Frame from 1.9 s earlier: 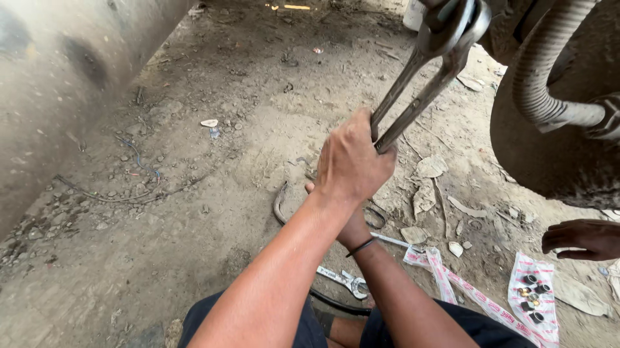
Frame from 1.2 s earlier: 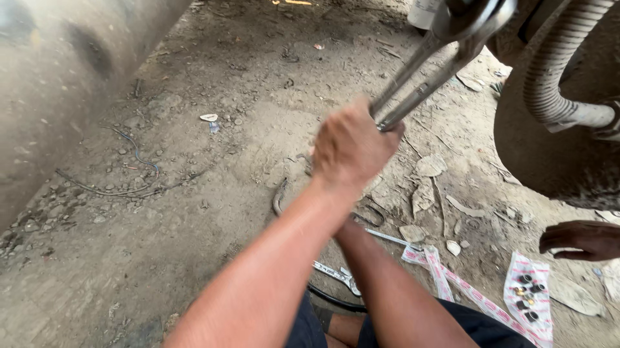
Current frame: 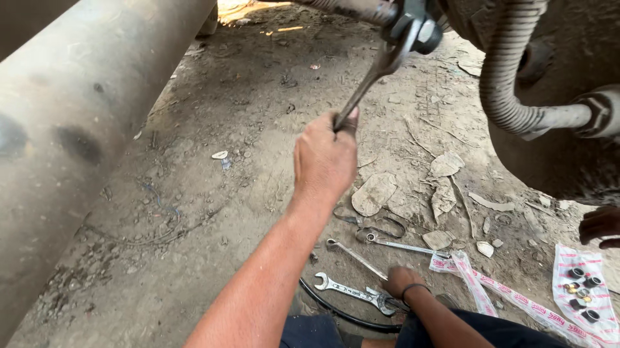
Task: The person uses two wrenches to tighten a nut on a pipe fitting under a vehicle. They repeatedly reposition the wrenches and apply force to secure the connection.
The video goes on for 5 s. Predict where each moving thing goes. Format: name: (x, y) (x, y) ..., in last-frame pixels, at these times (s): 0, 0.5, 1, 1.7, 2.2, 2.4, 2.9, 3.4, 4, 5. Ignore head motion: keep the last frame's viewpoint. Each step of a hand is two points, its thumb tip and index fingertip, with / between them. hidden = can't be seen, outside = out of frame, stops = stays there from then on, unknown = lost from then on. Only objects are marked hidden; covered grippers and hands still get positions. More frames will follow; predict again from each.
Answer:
large open-end wrench: (353, 102) (357, 79) (367, 107) (363, 113) (365, 116) (366, 111) (354, 92) (361, 94) (380, 117) (332, 253)
long offset ring wrench: (370, 268) (368, 274) (368, 274) (368, 274) (363, 266) (373, 264) (435, 174) (426, 185) (424, 136) (409, 172)
steel hex nut on pipe fitting: (407, 21) (411, 8) (407, 8) (407, 24) (399, 25) (396, 26) (389, 20) (391, 17) (401, 10) (384, 38)
left hand: (352, 115)/(355, 136) (347, 91)/(353, 99) (374, 126)/(358, 166) (371, 130)/(354, 161) (372, 136)/(355, 166) (366, 140)/(357, 163) (360, 118)/(347, 131) (359, 119)/(350, 131) (384, 140)/(372, 173) (354, 258)/(357, 264)
right hand: (375, 278)/(385, 276) (472, 10)/(396, 35) (461, 7)/(407, 28) (346, 207)/(352, 206) (372, 271)/(369, 269) (373, 265)/(372, 255) (425, 201)/(397, 235) (421, 202)/(404, 263) (413, 170)/(368, 204) (374, 238)/(362, 236)

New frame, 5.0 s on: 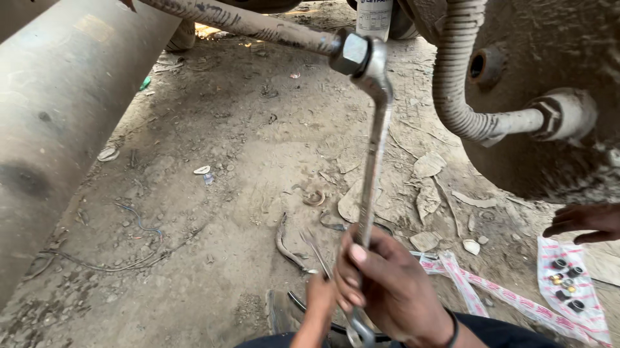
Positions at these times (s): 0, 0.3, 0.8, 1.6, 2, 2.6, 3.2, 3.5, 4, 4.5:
large open-end wrench: (321, 263) (329, 282) (328, 286) (337, 305) stops
long offset ring wrench: (369, 189) (381, 188) (388, 192) (384, 192) (376, 196) (378, 199) (379, 200) (379, 199) (378, 195) (376, 190)
steel hex nut on pipe fitting: (350, 53) (350, 53) (350, 53) (340, 62) (335, 66) (333, 69) (332, 68) (337, 69) (343, 69) (338, 64)
left hand: (343, 267)/(346, 272) (350, 293)/(350, 283) (336, 267)/(325, 253) (345, 36)/(346, 18) (313, 54)/(307, 57) (327, 73)/(328, 52) (334, 63)/(347, 19) (327, 34)/(329, 44) (320, 46)/(338, 37) (322, 65)/(314, 49)
right hand: (355, 248)/(344, 248) (354, 257)/(341, 248) (364, 279)/(353, 273) (367, 271)/(352, 266) (352, 275)/(341, 265) (352, 274)/(341, 263) (352, 274)/(341, 262) (355, 269)/(347, 259) (354, 258)/(346, 250) (348, 252)/(342, 244)

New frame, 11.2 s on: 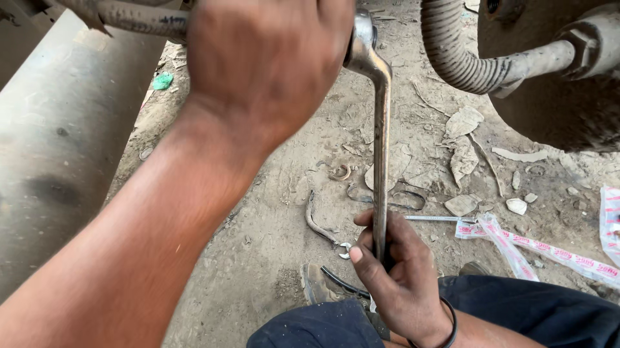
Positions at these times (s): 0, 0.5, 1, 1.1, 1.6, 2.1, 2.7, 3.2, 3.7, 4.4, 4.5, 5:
long offset ring wrench: (381, 169) (384, 164) (387, 164) (387, 163) (381, 166) (383, 165) (396, 155) (375, 159) (368, 173) (387, 195) (386, 197) (386, 202)
steel hex nut on pipe fitting: hidden hidden hidden (321, 22) (316, 34) (310, 30) (317, 26) (327, 59) (333, 89) (340, 92) (339, 87) (340, 68)
left hand: outside/(300, 2) outside unknown
right hand: (353, 249)/(361, 220) (358, 243)/(365, 215) (360, 238)/(367, 214) (359, 239)/(367, 215) (355, 242)/(362, 219) (358, 243)/(363, 218) (378, 220)/(372, 214) (350, 207)/(348, 199) (343, 200)/(344, 191) (350, 239)/(349, 232) (352, 243)/(351, 236) (360, 253)/(361, 250)

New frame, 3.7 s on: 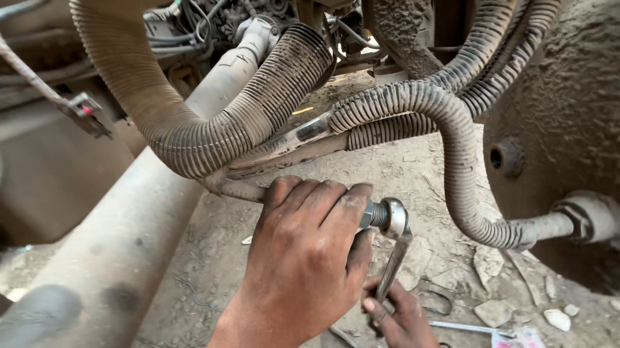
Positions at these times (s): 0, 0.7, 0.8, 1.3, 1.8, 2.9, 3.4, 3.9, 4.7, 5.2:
long offset ring wrench: (390, 273) (410, 297) (410, 299) (412, 309) (398, 305) (389, 276) (393, 276) (397, 280) (387, 273) (394, 275)
steel hex nut on pipe fitting: (366, 214) (373, 219) (373, 215) (373, 199) hidden (364, 174) stops
left hand: (363, 240)/(361, 190) (358, 244)/(365, 192) (358, 242)/(364, 186) (346, 212)/(364, 175) (344, 198)/(364, 177) (403, 313)/(400, 304) (407, 302)/(407, 299) (414, 298)/(415, 300) (415, 273)/(412, 266) (410, 264)/(416, 268)
right hand: (365, 301)/(365, 290) outside/(371, 338) outside/(374, 344) outside outside outside outside outside (497, 253)/(518, 301) (464, 289)/(464, 318)

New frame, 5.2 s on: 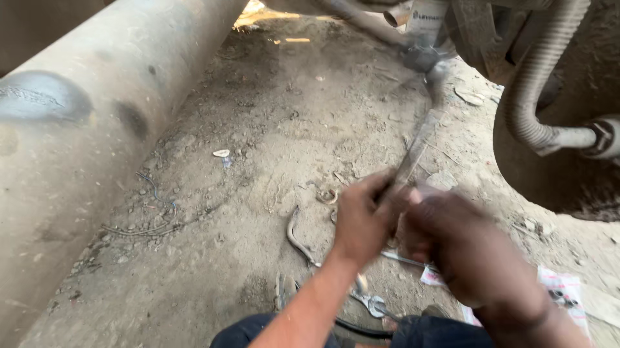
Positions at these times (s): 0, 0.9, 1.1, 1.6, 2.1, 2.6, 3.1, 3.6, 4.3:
large open-end wrench: hidden (566, 240) (542, 217) (379, 292) (366, 288) (383, 281) stops
long offset ring wrench: (405, 172) (379, 185) (376, 196) (332, 272) (342, 288) (363, 285) stops
steel hex nut on pipe fitting: (418, 56) (418, 56) (418, 56) (418, 56) (418, 56) (418, 56) (435, 42) (427, 50) (426, 49)
left hand: (407, 177)/(406, 186) (382, 202)/(383, 200) (379, 212)/(377, 207) (341, 262)/(339, 261) (356, 283)/(350, 280) (365, 178)/(372, 160) (438, 27)/(420, 65) (421, 60)/(430, 43) (424, 49)/(421, 60)
right hand: (450, 203)/(440, 227) (500, 249)/(487, 261) (480, 247)/(466, 256) (373, 293)/(376, 292) (349, 298)/(345, 288) (366, 214)/(362, 212) (469, 69)/(440, 59) (458, 68)/(433, 80) (462, 61)/(430, 69)

